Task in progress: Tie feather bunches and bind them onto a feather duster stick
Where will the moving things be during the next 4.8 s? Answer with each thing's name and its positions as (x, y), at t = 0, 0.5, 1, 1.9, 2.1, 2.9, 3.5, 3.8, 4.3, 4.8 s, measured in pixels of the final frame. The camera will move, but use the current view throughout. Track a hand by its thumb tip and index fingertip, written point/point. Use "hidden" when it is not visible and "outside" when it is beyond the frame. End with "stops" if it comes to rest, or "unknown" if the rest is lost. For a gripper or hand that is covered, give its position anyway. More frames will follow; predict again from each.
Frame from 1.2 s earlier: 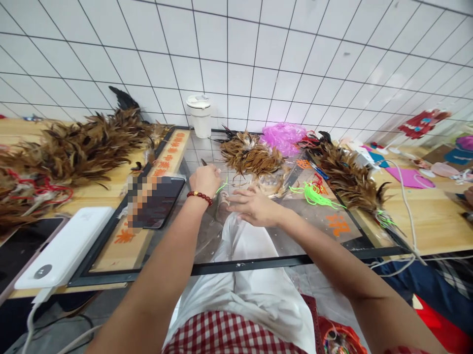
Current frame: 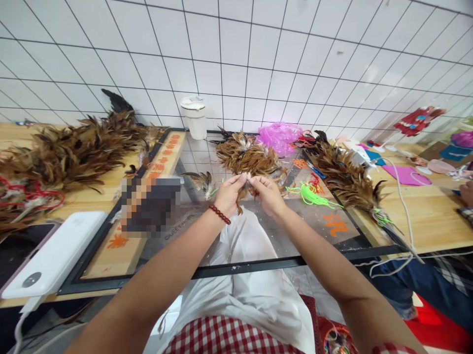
small bunch of brown feathers: (241, 194) (220, 184) (237, 194) (243, 197) (243, 197) (247, 192) (241, 194) (244, 192) (248, 191) (250, 189)
left hand: (251, 175)/(248, 176) (215, 156)/(216, 163) (244, 171)/(242, 176) (254, 179)/(250, 185) (256, 181)/(253, 185) (256, 184)/(252, 189) (252, 177)/(249, 180) (252, 178)/(249, 182) (255, 185)/(256, 189) (254, 187)/(256, 189)
right hand: (250, 180)/(252, 185) (241, 188)/(240, 177) (249, 182)/(248, 185) (253, 186)/(253, 189) (254, 183)/(251, 184) (256, 183)/(255, 186) (251, 189)/(251, 189) (257, 177)/(255, 177) (260, 176)/(260, 177) (260, 175)/(259, 177)

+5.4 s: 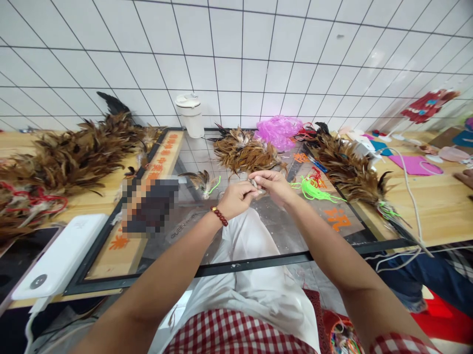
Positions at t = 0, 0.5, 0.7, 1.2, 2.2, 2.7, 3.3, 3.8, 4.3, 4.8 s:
small bunch of brown feathers: (251, 192) (251, 192) (240, 192) (243, 196) (236, 191) (243, 197) (242, 192) (243, 194) (239, 188) (238, 192)
left hand: (256, 193)/(259, 197) (259, 192)/(259, 196) (252, 178)/(250, 181) (256, 180)/(252, 187) (242, 169)/(241, 175) (254, 180)/(252, 181) (252, 176)/(249, 180) (255, 180)/(253, 185) (245, 172)/(243, 178) (246, 171)/(244, 177)
right hand: (254, 179)/(249, 178) (256, 175)/(256, 179) (258, 173)/(258, 176) (254, 175)/(252, 176) (257, 173)/(259, 176) (252, 181)/(249, 180) (254, 175)/(252, 171) (254, 178)/(254, 182) (256, 182)/(256, 184) (250, 181)/(251, 183)

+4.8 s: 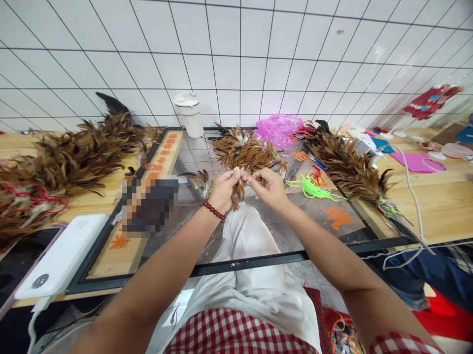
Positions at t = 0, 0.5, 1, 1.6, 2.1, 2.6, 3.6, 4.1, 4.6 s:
left hand: (245, 170)/(243, 175) (252, 176)/(250, 180) (235, 166)/(233, 171) (245, 171)/(243, 176) (252, 177)/(249, 181) (253, 177)/(251, 181) (244, 172)/(244, 179) (247, 173)/(246, 177) (240, 170)/(240, 175)
right hand: (249, 180)/(251, 182) (251, 175)/(252, 178) (249, 188)/(247, 184) (245, 184)/(248, 184) (248, 179)/(248, 178) (251, 176)/(255, 177) (255, 174)/(257, 178) (248, 181)/(251, 186) (248, 190)/(252, 193)

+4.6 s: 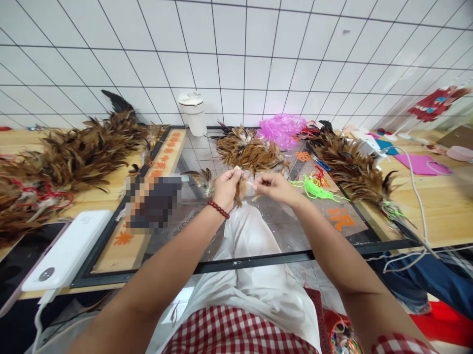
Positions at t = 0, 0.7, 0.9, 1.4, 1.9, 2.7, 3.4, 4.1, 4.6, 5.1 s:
left hand: (244, 169)/(243, 174) (236, 164)/(236, 171) (235, 163)/(235, 170) (243, 166)/(241, 174) (254, 177)/(251, 185) (255, 178)/(255, 183) (261, 179)/(257, 186) (248, 170)/(247, 177) (256, 176)/(256, 175) (236, 163)/(237, 172)
right hand: (251, 189)/(254, 192) (262, 183)/(259, 183) (263, 191)/(259, 192) (255, 186)/(251, 181) (257, 178)/(253, 174) (262, 170)/(261, 174) (258, 175)/(253, 172) (257, 187)/(257, 190) (252, 177)/(259, 186) (269, 177)/(261, 175)

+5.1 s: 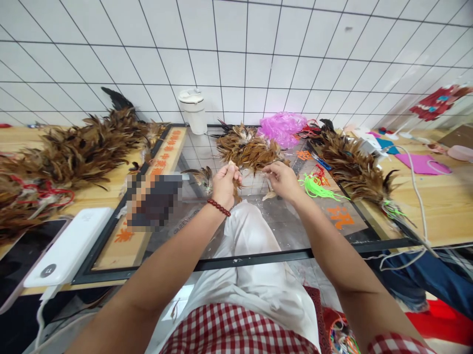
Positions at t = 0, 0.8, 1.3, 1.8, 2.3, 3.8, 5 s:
small bunch of brown feathers: (236, 184) (246, 189) (246, 183) (247, 171) (242, 171) (242, 165) (243, 161)
left hand: (236, 161)/(237, 170) (254, 171)/(253, 178) (256, 167)/(253, 176) (260, 157)/(254, 164) (251, 155)/(248, 161) (244, 144)/(245, 153) (246, 145)/(247, 153)
right hand: (269, 175)/(262, 174) (253, 176)/(255, 176) (253, 169)/(256, 170) (255, 157)/(258, 159) (278, 181)/(277, 178) (245, 163)/(248, 158) (256, 157)/(256, 159)

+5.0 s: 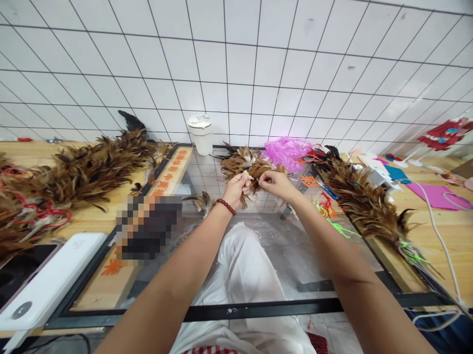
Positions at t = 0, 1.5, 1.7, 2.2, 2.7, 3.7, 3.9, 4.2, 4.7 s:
small bunch of brown feathers: (246, 188) (251, 194) (252, 195) (253, 194) (246, 189) (252, 193) (253, 189) (255, 192) (250, 190)
left hand: (250, 172)/(250, 179) (261, 178)/(257, 187) (264, 181)/(259, 189) (262, 180)/(259, 188) (250, 172)/(249, 180) (260, 179)/(260, 185) (259, 175)/(261, 182) (262, 176)/(262, 186) (255, 172)/(254, 182)
right hand: (260, 184)/(259, 185) (256, 181)/(251, 174) (258, 184)/(254, 180) (254, 176)/(259, 180) (262, 201)/(264, 203) (264, 177)/(257, 172) (262, 177)/(251, 172) (264, 180)/(252, 179) (292, 198)/(283, 199)

